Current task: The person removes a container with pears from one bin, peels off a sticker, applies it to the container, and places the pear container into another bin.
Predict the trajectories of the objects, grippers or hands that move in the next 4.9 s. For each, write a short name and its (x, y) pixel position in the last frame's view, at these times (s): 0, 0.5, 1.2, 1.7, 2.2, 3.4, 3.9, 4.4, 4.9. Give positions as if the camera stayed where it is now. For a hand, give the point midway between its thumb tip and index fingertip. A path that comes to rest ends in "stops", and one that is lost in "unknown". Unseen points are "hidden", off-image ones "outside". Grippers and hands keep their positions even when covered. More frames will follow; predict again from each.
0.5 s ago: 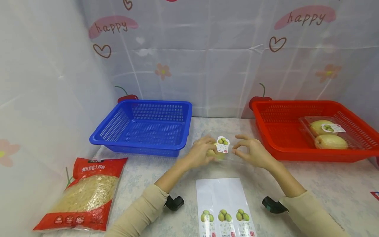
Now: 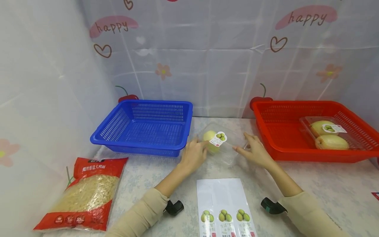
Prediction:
clear plastic container with one pear: (221, 144) (221, 145) (233, 123) (256, 105) (279, 101) (295, 122) (293, 132) (287, 129) hidden
left hand: (210, 146) (213, 145) (220, 129) (237, 117) (265, 115) (291, 125) (297, 127) (298, 129) unknown
right hand: (241, 140) (241, 145) (253, 132) (277, 118) (304, 114) (324, 126) (320, 130) unknown

